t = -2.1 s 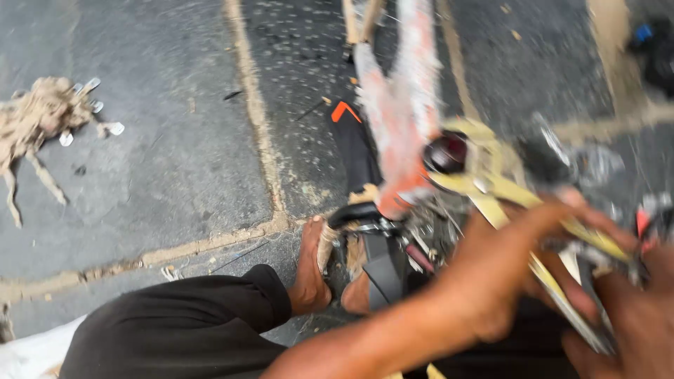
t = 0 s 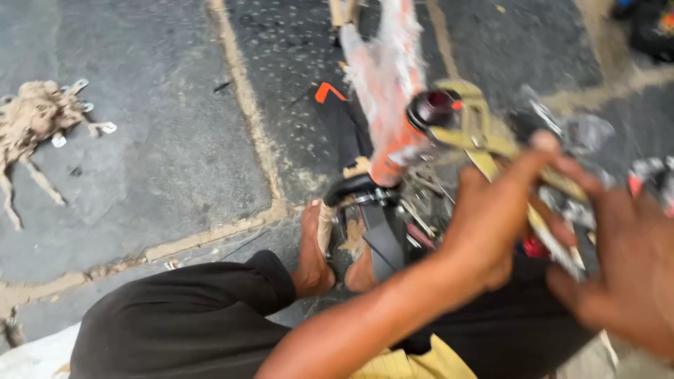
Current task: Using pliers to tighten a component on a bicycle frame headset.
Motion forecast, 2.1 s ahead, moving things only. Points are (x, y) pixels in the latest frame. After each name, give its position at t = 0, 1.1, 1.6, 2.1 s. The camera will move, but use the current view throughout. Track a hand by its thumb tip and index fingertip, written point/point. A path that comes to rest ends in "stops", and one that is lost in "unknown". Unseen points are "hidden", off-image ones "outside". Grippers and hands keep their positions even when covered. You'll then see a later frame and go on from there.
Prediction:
metal slip-joint pliers: (497, 160) (522, 198) (593, 230) (503, 351)
left hand: (557, 157)/(574, 186) (556, 158)/(591, 153) (645, 202)/(643, 237) outside
right hand: (557, 274)/(585, 172) (620, 204)/(600, 136) (599, 322)/(642, 269) outside

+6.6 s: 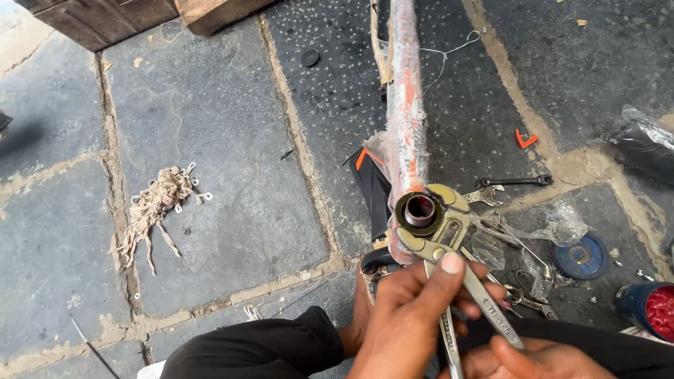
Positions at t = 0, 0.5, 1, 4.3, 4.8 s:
metal slip-joint pliers: (451, 263) (425, 278) (429, 251) hidden (446, 201)
orange plastic-wrapped bicycle frame with fork: (405, 116) (405, 116) (405, 116) (412, 73) (405, 70)
left hand: (450, 258)/(481, 284) (465, 265)/(464, 276) (404, 227)/(428, 282) (449, 232)/(426, 194) (440, 229)/(418, 191)

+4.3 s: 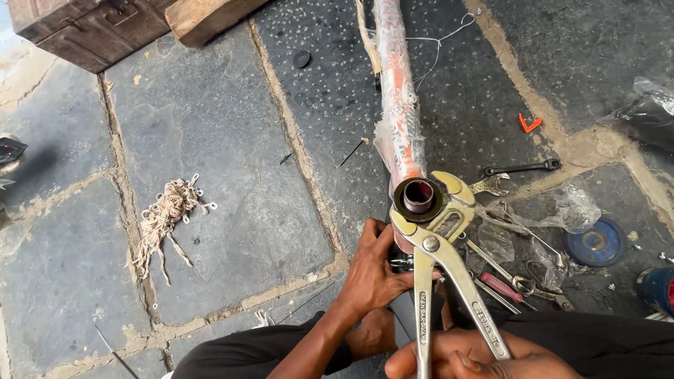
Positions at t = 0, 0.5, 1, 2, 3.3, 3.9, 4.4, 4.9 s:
metal slip-joint pliers: hidden (431, 255) (385, 253) (529, 337) (536, 322) (461, 210) (449, 210) (437, 217)
orange plastic-wrapped bicycle frame with fork: (399, 105) (392, 102) (382, 95) (467, 94) (344, 160) stops
left hand: (438, 280)/(416, 233) (428, 276)/(408, 229) (430, 273)/(409, 224) (453, 370)/(429, 291) (497, 364)/(535, 318) (402, 223)/(433, 183) (379, 226)/(411, 185) (378, 228)/(409, 188)

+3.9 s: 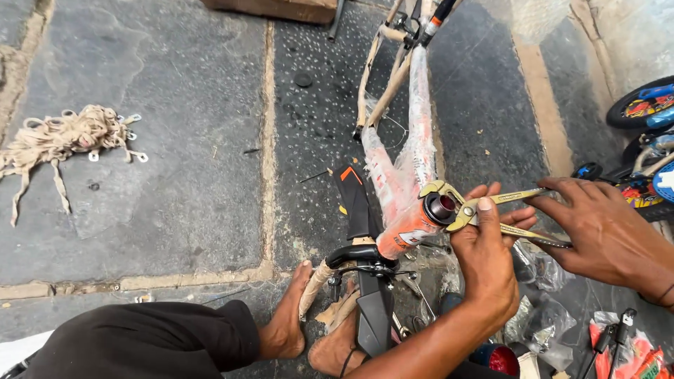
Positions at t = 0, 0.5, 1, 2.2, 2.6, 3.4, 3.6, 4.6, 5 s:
metal slip-joint pliers: (479, 214) (465, 216) (465, 216) (468, 200) (468, 213) (494, 212) (492, 215) (482, 228) (497, 224)
left hand: (482, 201)/(486, 188) (465, 202)/(470, 188) (465, 203)/(469, 189) (466, 172)/(498, 176) (462, 178)/(488, 167) (511, 190)/(544, 213) (505, 186)/(535, 205) (481, 183)/(504, 183) (521, 201)/(550, 220)
right hand: (547, 248)/(535, 200) (534, 232)/(518, 189) (522, 220)/(519, 172) (544, 222)/(524, 169) (522, 204)/(504, 150) (550, 298)/(589, 260) (565, 284)/(579, 230) (540, 220)/(521, 173) (576, 312)/(593, 272)

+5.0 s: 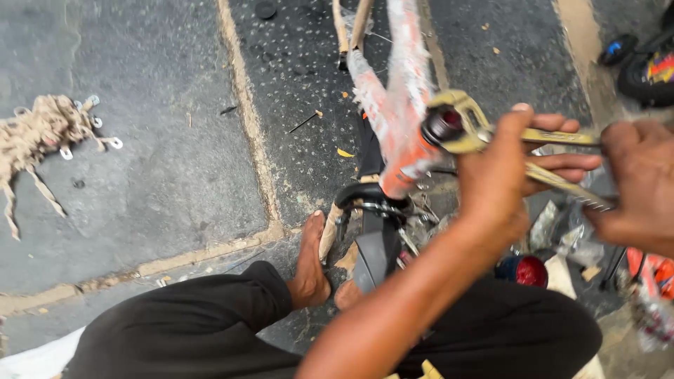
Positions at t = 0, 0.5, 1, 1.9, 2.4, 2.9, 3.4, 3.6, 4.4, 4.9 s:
metal slip-joint pliers: (493, 140) (568, 243) (575, 234) (551, 40) (551, 33) (541, 33) (549, 27) (549, 30) (545, 48) (618, 36)
left hand: (515, 109)/(553, 123) (642, 207)/(621, 224) (598, 242)/(600, 247) outside outside outside outside outside outside outside
right hand: (590, 216)/(608, 169) (548, 302)/(556, 275) (567, 289)/(560, 271) (667, 42)/outside (624, 13)/outside (629, 12)/outside outside (633, 10)/outside (627, 34)/outside outside

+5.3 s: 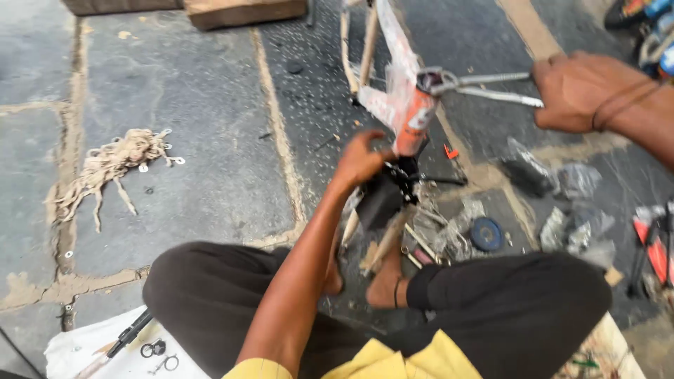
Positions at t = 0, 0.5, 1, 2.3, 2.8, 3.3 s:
metal slip-joint pliers: (472, 85) (488, 119) (555, 146) (553, 239) (664, 315) outside
orange plastic-wrapped bicycle frame with fork: (398, 84) (414, 90) (418, 77) outside stops
left hand: (387, 145)/(376, 132) (421, 186)/(394, 168) (418, 163)/(389, 144) (250, 198)/(235, 197) (145, 78)/(130, 91) outside
right hand: (549, 107)/(561, 81) (529, 153)/(532, 106) (547, 163)/(540, 179) (546, 249)/(544, 261) unknown

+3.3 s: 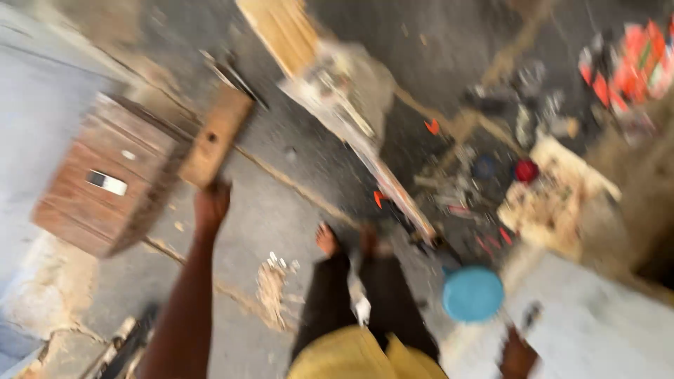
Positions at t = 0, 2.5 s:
metal slip-joint pliers: (523, 326) (247, 255)
orange plastic-wrapped bicycle frame with fork: (381, 177) (200, 334)
left hand: (235, 187)/(231, 189) outside
right hand: (505, 328)/(495, 338) (207, 251)/(223, 250)

